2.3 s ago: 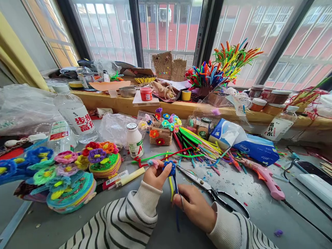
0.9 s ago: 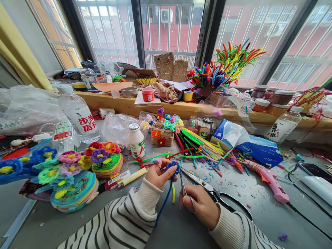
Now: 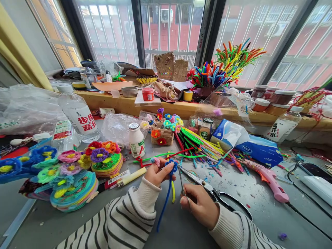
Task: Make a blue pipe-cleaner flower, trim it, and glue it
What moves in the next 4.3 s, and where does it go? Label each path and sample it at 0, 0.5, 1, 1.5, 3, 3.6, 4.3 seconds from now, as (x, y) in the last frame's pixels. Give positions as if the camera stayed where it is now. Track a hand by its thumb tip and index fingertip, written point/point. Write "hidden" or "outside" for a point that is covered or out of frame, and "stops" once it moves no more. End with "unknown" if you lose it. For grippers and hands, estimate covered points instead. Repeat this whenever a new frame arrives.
blue pipe-cleaner flower: (172, 167) (175, 170) (175, 170) (173, 168) (181, 183) (184, 168) (173, 166)
small silver scissors: (182, 185) (183, 184) (182, 183) (185, 183) (194, 169) (198, 169) (180, 183)
left hand: (175, 165)/(169, 167) (179, 169)/(171, 171) (179, 168)/(172, 172) (177, 166)/(173, 162) (185, 178)/(184, 175) (186, 176)/(183, 170) (173, 163)/(167, 163)
right hand: (180, 197)/(188, 205) (181, 195)/(189, 202) (178, 194)/(187, 202) (181, 191)/(190, 198) (186, 179)/(190, 186) (192, 171)/(195, 182) (176, 196)/(182, 201)

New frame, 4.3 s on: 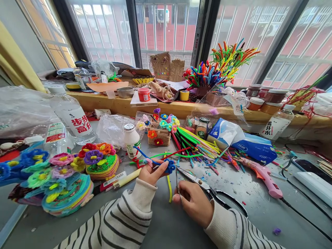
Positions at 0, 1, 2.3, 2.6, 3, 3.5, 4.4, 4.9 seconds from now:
left hand: (169, 163)/(163, 163) (173, 166)/(164, 164) (170, 165)/(165, 160) (169, 164)/(164, 160) (175, 169)/(170, 165) stops
right hand: (172, 196)/(179, 201) (175, 193)/(182, 202) (171, 195)/(184, 201) (173, 192)/(184, 201) (176, 193)/(181, 200) (174, 191)/(183, 199) (175, 189)/(185, 198) (175, 190)/(186, 198)

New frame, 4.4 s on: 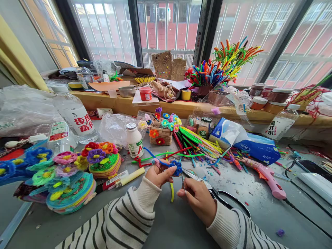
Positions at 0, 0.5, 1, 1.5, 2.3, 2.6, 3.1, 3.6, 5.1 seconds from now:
left hand: (178, 169)/(170, 165) (178, 169)/(170, 165) (177, 168)/(170, 165) (174, 166)/(168, 162) (175, 167)/(168, 159) (174, 166)/(167, 159) (176, 167)/(168, 161) (174, 166)/(164, 159) (175, 169)/(167, 162)

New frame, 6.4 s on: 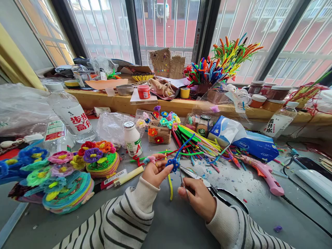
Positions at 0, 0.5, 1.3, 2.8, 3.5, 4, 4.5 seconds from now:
blue pipe-cleaner flower: (173, 165) (172, 164) (169, 163) (180, 185) (208, 149) (189, 207) (197, 222)
small silver scissors: (182, 181) (183, 178) (181, 178) (199, 167) stops
left hand: (174, 166)/(164, 158) (173, 164)/(165, 158) (170, 163)/(164, 158) (176, 168)/(174, 169) (153, 147)/(154, 152) (161, 158)/(159, 150) (155, 156)/(155, 154)
right hand: (177, 189)/(185, 198) (180, 185)/(188, 202) (177, 186)/(189, 199) (181, 186)/(181, 187) (210, 156)/(211, 158) (195, 208)/(194, 205) (199, 218)/(203, 223)

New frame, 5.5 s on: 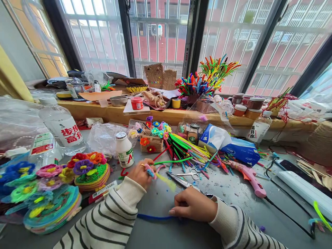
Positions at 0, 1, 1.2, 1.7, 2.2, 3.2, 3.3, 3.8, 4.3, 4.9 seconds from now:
yellow pipe cleaner: (164, 179) (184, 173) (190, 175) (168, 160) (196, 168) (174, 160) (182, 165) (180, 174) (171, 164) (164, 157)
left hand: (154, 172)/(156, 175) (164, 183)/(166, 183) (167, 187)/(169, 187) (155, 174)/(155, 174) (165, 182)/(164, 184) (164, 175)/(162, 178) (168, 181)/(167, 183) (173, 189)/(173, 188) (172, 182)/(167, 184) (168, 176)/(165, 178)
right hand: (171, 214)/(179, 217) (186, 171)/(183, 171) (180, 178)/(180, 180) (203, 157)/(202, 157) (184, 172)/(182, 176) (193, 165)/(192, 158) (181, 177)/(179, 169) (178, 172)/(177, 178) (179, 170)/(178, 164) (166, 184)/(167, 186)

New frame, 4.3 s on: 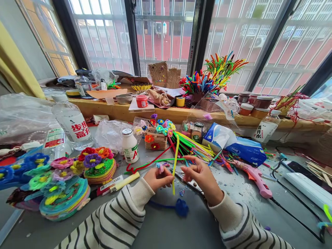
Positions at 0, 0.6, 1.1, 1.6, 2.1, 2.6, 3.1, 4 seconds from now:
yellow pipe cleaner: (176, 161) (168, 153) (157, 172) (153, 210) (162, 215) (159, 218) (155, 217) (163, 217)
left hand: (176, 178)/(171, 180) (172, 173)/(169, 175) (165, 175)/(173, 170) (174, 183)/(170, 184) (175, 182)/(174, 187) (176, 189)/(176, 194) (175, 189)/(173, 190) (179, 189)/(175, 191)
right hand: (184, 167)/(182, 160) (171, 180)/(171, 182) (179, 171)/(178, 174) (178, 177)/(173, 171) (178, 179)/(176, 180) (178, 178)/(180, 187) (179, 189)/(178, 190) (181, 184)/(180, 186)

